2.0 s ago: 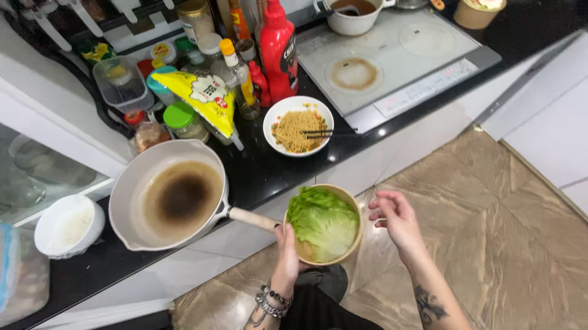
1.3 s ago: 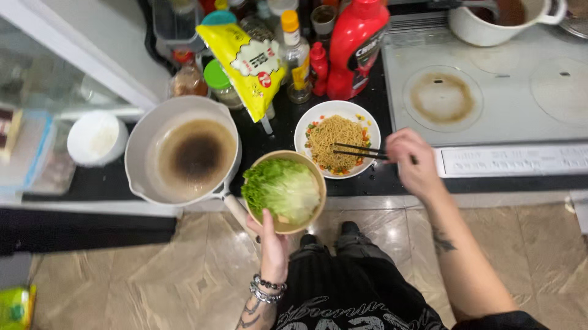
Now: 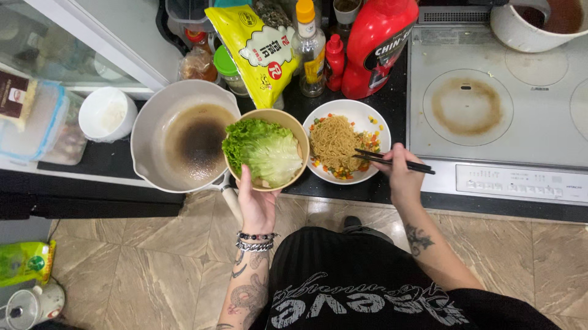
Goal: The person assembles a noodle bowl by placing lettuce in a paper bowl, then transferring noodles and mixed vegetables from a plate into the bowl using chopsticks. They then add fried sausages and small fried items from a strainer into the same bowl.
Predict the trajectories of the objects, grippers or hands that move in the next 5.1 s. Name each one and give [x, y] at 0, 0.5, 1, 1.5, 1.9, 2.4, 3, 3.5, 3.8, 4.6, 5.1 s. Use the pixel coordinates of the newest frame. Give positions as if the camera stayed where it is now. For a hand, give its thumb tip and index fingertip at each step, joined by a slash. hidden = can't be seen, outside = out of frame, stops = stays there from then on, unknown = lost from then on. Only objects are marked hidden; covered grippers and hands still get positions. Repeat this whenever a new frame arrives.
brown paper bowl with lettuce: [266, 149] [261, 151] [269, 149] [274, 148] [271, 144] [267, 147] [254, 160] [258, 165] [263, 164] [271, 169] [265, 163]
pair of black chopsticks: [393, 161] [398, 165] [413, 150] [451, 117] [474, 97] [515, 57] [404, 163] [377, 178] [378, 183] [405, 168] [416, 144]
cooked instant noodles: [336, 142] [337, 142] [347, 133] [361, 101] [369, 79] [388, 45] [344, 148] [345, 148] [343, 147] [343, 146] [347, 135]
left hand: [244, 167]/[254, 152] [236, 167]/[246, 153] [247, 162]/[247, 158] [252, 160]/[250, 156] [249, 157]/[247, 152] [241, 161]/[244, 153] [233, 187]/[243, 167] [232, 191]/[246, 171] [241, 189]/[241, 175] [264, 195]/[260, 195] [309, 191]/[301, 179]
right hand: [399, 145]/[388, 158] [417, 148]/[404, 160] [439, 133]/[425, 147] [493, 95]/[469, 115] [520, 68]/[493, 95] [584, 16]/[544, 55] [415, 145]/[403, 160] [366, 168]/[373, 169] [373, 170]/[373, 174] [418, 150]/[405, 159] [434, 123]/[422, 137]

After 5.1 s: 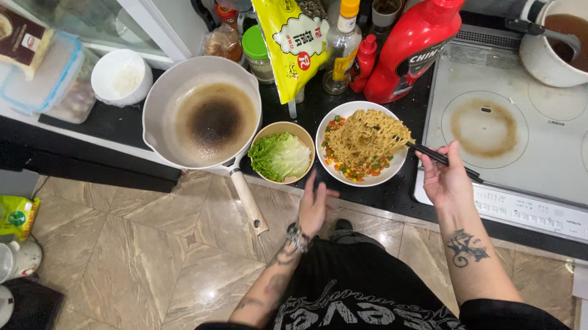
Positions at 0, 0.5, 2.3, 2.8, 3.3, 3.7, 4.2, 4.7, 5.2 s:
brown paper bowl with lettuce: [282, 153] [282, 153] [290, 148] [293, 147] [292, 142] [292, 145] stops
pair of black chopsticks: [437, 159] [466, 135] hidden hidden hidden [367, 24] [367, 24] [363, 59] [349, 84]
cooked instant noodles: [367, 138] [388, 121] outside [363, 16] [315, 37] [280, 52] [292, 45] [292, 80] [302, 120]
left hand: [322, 187]/[314, 174] [350, 183]/[337, 165] [278, 168]/[267, 169] [282, 168]/[272, 165] [284, 164]/[272, 162] [275, 164]/[266, 159] [267, 165]/[262, 158] [262, 160]/[260, 154] [261, 159]/[261, 153]
right hand: [458, 141]/[444, 152] [498, 120]/[480, 134] outside unknown

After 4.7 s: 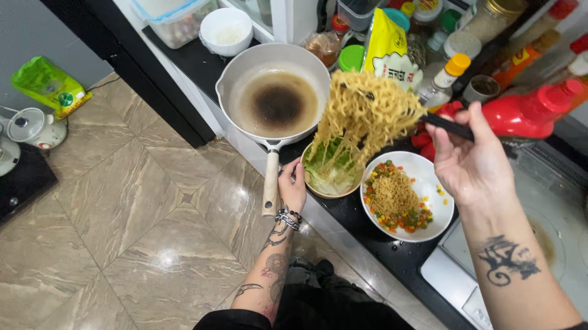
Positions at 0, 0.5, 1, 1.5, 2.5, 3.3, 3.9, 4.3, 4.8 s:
shallow white bowl: [407, 196] [407, 196] [407, 196] [407, 196] [402, 202] [412, 216] [368, 169] [320, 123] [325, 118]
pair of black chopsticks: [446, 126] [416, 141] [396, 146] [360, 139] [476, 247] [442, 254] [460, 185] [428, 142] [379, 164]
cooked instant noodles: [367, 112] [353, 151] [337, 175] [331, 171] [333, 178] stops
left hand: [300, 164]/[301, 158] [299, 163]/[301, 158] [298, 173]/[301, 163] [302, 175]/[299, 163] [365, 216]/[358, 203] [380, 240]/[368, 210] [326, 196]/[318, 168] [276, 122]/[280, 109] [292, 105]/[295, 97]
right hand: [481, 103]/[465, 122] [436, 120]/[428, 136] [389, 127]/[386, 141] [345, 129]/[349, 138] [488, 243]/[475, 251] [463, 247]/[449, 251] [497, 170]/[478, 180] [451, 122]/[434, 135] [383, 153]/[374, 162]

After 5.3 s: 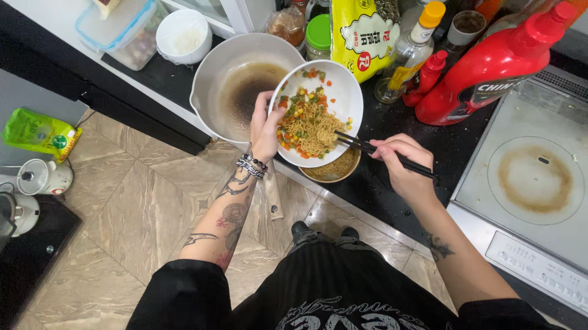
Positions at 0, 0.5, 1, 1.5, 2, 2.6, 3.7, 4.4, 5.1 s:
shallow white bowl: [315, 114] [293, 105] [286, 105] [276, 94] [268, 93] [252, 70] [309, 106] [318, 116] [327, 115]
pair of black chopsticks: [386, 154] [402, 146] [382, 130] [381, 102] [423, 37] [402, 145] [428, 144] [389, 154] [372, 165]
cooked instant noodles: [333, 168] [333, 168] [333, 168] [333, 168] [333, 168] [330, 152] [327, 165] stops
left hand: [280, 109]/[278, 97] [254, 107]/[259, 102] [251, 108]/[258, 106] [242, 101]/[248, 100] [237, 99]/[239, 100] [221, 89]/[225, 89] [275, 97]/[269, 92] [287, 107]/[277, 98] [295, 117]/[283, 100]
right hand: [381, 145]/[377, 152] [400, 135]/[395, 135] [388, 109]/[381, 128] [398, 76]/[387, 96] outside/[449, 41] [410, 122]/[403, 137] [451, 123]/[433, 139] [390, 163]/[389, 159] [368, 180]/[371, 171]

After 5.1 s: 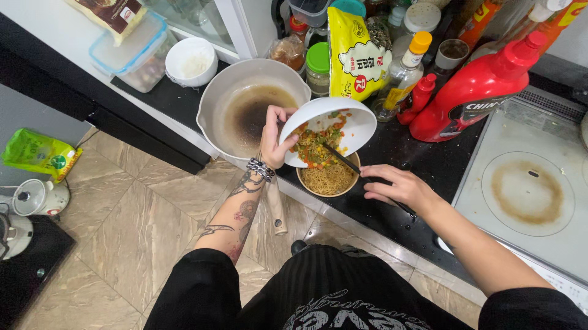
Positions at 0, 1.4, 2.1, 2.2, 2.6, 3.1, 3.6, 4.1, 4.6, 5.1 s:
pair of black chopsticks: [369, 179] [380, 190] [374, 185] [376, 187] [386, 190] [375, 183] [379, 188] [367, 197] [372, 191] [375, 183]
left hand: [296, 135]/[284, 119] [296, 141]/[280, 123] [302, 146]/[286, 128] [303, 146]/[286, 128] [301, 143]/[285, 126] [307, 152]/[290, 135] [299, 147]/[283, 133] [295, 139]/[280, 128] [301, 140]/[285, 127] [300, 138]/[284, 125]
right hand: [366, 194]/[369, 185] [383, 202]/[383, 198] [376, 196]/[377, 191] [377, 197]/[378, 193] [381, 191]/[382, 188] [373, 200]/[374, 193] [381, 200]/[380, 197] [362, 207]/[363, 200] [372, 202]/[370, 197] [374, 197]/[373, 193]

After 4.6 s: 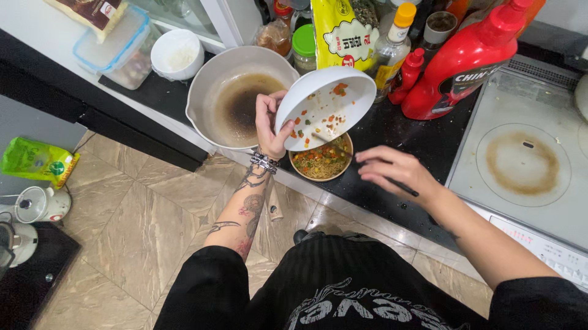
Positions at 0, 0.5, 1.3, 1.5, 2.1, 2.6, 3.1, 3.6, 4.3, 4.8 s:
shallow white bowl: [325, 108] [326, 104] [325, 100] [321, 102] [312, 104] [313, 105] [314, 102] [311, 101] [304, 101] [302, 101]
pair of black chopsticks: [367, 167] [369, 159] [400, 156] [382, 150] [385, 128] [382, 128] [380, 154] [379, 154] [388, 129] [396, 146]
left hand: [293, 121]/[275, 109] [292, 120]/[275, 107] [293, 115]/[275, 103] [288, 114]/[270, 100] [282, 105]/[266, 93] [280, 109]/[265, 97] [282, 109]/[265, 96] [279, 111]/[261, 99] [269, 108]/[254, 96] [267, 108]/[252, 95]
right hand: [368, 178]/[366, 173] [370, 173]/[369, 169] [385, 163]/[384, 158] [381, 164]/[382, 158] [387, 149]/[388, 142] [385, 146]/[384, 139] [382, 163]/[382, 158] [384, 164]/[381, 159] [392, 142]/[389, 135] [389, 151]/[385, 148]

